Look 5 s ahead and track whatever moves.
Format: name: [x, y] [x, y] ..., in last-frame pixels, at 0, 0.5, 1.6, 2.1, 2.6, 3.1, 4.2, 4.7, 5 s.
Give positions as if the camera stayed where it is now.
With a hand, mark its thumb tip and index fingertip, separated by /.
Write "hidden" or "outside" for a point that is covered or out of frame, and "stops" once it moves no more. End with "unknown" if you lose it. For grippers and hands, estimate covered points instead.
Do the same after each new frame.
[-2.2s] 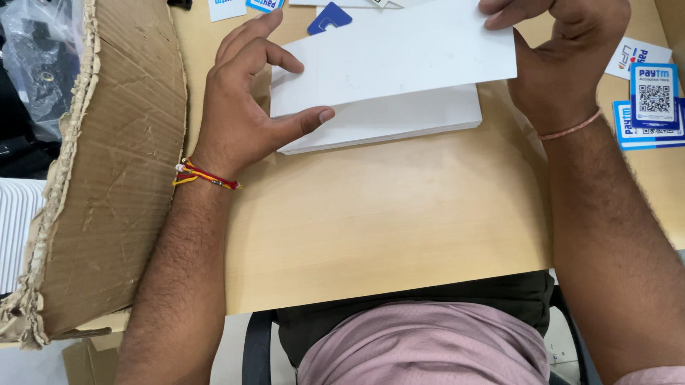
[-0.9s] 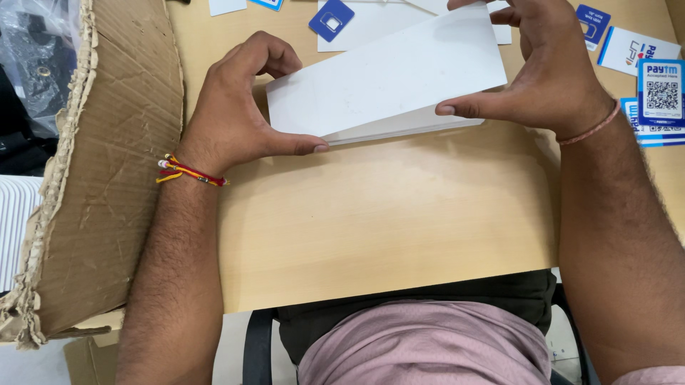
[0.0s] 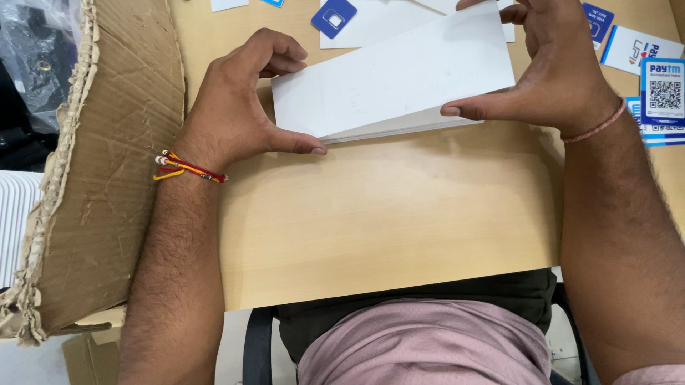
glossy white sheet: [393, 72] [395, 74] [383, 93] stops
glossy white sheet: hidden hidden hidden hidden hidden hidden [468, 12] [433, 21] [408, 27]
left hand: [325, 154]/[298, 59] [325, 156]/[300, 63] [324, 154]/[304, 66] [324, 152]/[305, 71] [324, 151]/[308, 74] [327, 150]/[312, 67] [328, 150]/[311, 66] [332, 150]/[306, 47] [322, 102]/outside
right hand: [454, 113]/outside [453, 121]/[479, 7] [443, 152]/[436, 25] [441, 136]/[433, 22] [436, 134]/[426, 28] [458, 41]/outside [480, 36]/outside outside [506, 6]/[511, 3]

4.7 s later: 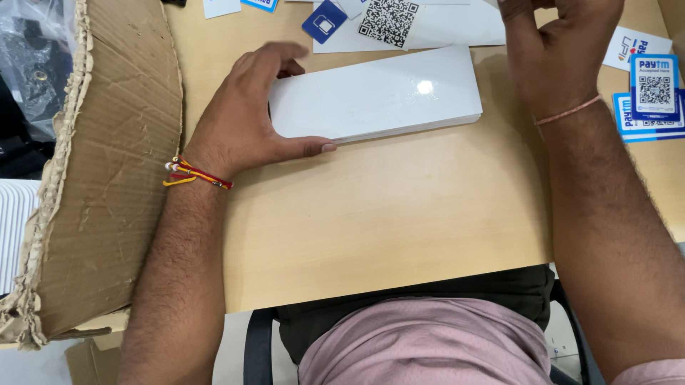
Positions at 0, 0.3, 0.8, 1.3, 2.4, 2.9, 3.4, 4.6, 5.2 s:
glossy white sheet: [425, 26] [400, 33] [388, 40] [372, 53] [381, 91] [382, 93] [380, 95] stops
left hand: [329, 153]/[301, 54] [317, 106]/[249, 6] [319, 103]/[281, 40] [325, 108]/[275, 41] [323, 156]/[311, 63] [320, 159]/[309, 71] [323, 156]/[312, 70] [324, 159]/[314, 68] [299, 84]/[306, 63]
right hand: outside/[507, 2] [494, 11]/[498, 7] [477, 28]/[482, 13] [433, 82]/[472, 43] [418, 143]/[431, 49] [418, 145]/[425, 58] [421, 165]/[409, 53] [418, 92]/[418, 38] [490, 8]/outside

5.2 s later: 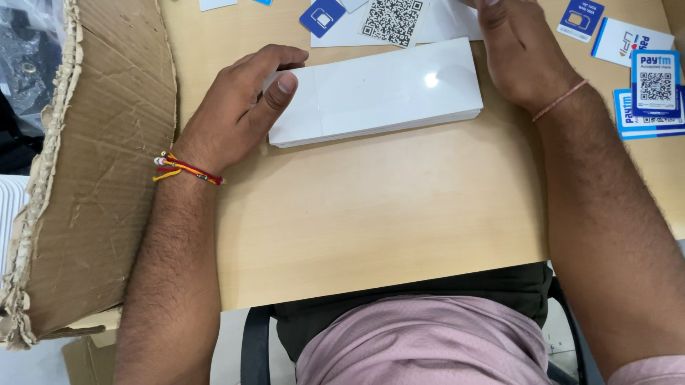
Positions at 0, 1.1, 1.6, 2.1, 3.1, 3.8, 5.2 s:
glossy white sheet: [426, 21] [429, 20] [422, 12] [397, 32] [366, 74] [376, 83] [375, 93]
left hand: [292, 78]/[301, 57] [295, 78]/[300, 60] [301, 79]/[302, 61] [310, 92]/[267, 19] [330, 121]/[265, 89] [310, 135]/[296, 89] [307, 149]/[291, 92]
right hand: outside [458, 42]/outside [477, 24]/[496, 10] [491, 2]/[494, 23] [413, 131]/[457, 90] [410, 143]/[445, 56] [403, 136]/[421, 40]

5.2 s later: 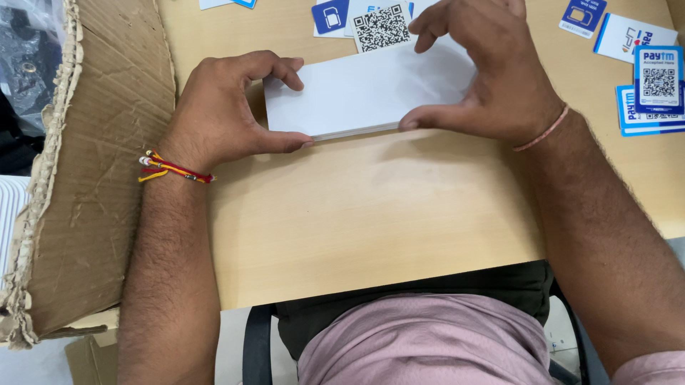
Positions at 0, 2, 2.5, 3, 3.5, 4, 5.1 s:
glossy white sheet: hidden [436, 18] [436, 15] [417, 7] outside [375, 47] [369, 75]
left hand: [304, 146]/[288, 88] [317, 128]/[290, 37] [307, 105]/[291, 52] [309, 106]/[293, 57] [298, 73]/[253, 20] [321, 130]/[284, 27] [306, 138]/[305, 55]
right hand: [400, 132]/[418, 36] [476, 4]/outside [458, 39]/outside unknown

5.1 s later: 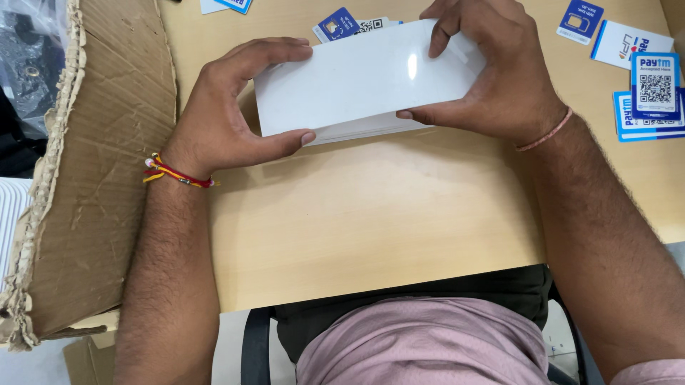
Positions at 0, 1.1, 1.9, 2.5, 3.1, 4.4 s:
glossy white sheet: [369, 77] [371, 88] [369, 91] [363, 94] stops
left hand: [307, 139]/[307, 57] [305, 153]/[309, 72] [306, 153]/[308, 72] [306, 152]/[308, 74] [308, 152]/[307, 74] [304, 151]/[302, 76]
right hand: [408, 114]/[446, 58] [399, 139]/[426, 62] [403, 129]/[419, 50] [408, 149]/[399, 37] [406, 146]/[396, 44] outside

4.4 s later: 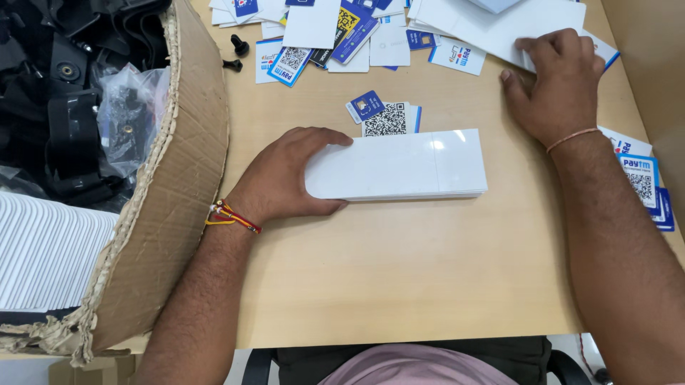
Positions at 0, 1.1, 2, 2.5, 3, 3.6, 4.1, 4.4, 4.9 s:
glossy white sheet: [484, 27] [431, 94] [407, 154] [399, 162] [402, 166] [403, 170] [400, 171] [401, 174] [402, 168]
left hand: [340, 206]/[346, 145] [361, 150]/[328, 56] [340, 195]/[344, 136] [339, 202]/[336, 138] [336, 211]/[336, 145] stops
right hand: [507, 79]/[525, 47] [509, 76]/[511, 85] [448, 191]/[443, 114] [440, 199]/[432, 120] [439, 198]/[431, 125] [448, 186]/[432, 131] [449, 216]/[417, 127] [451, 211]/[411, 129] [475, 112]/[491, 66]

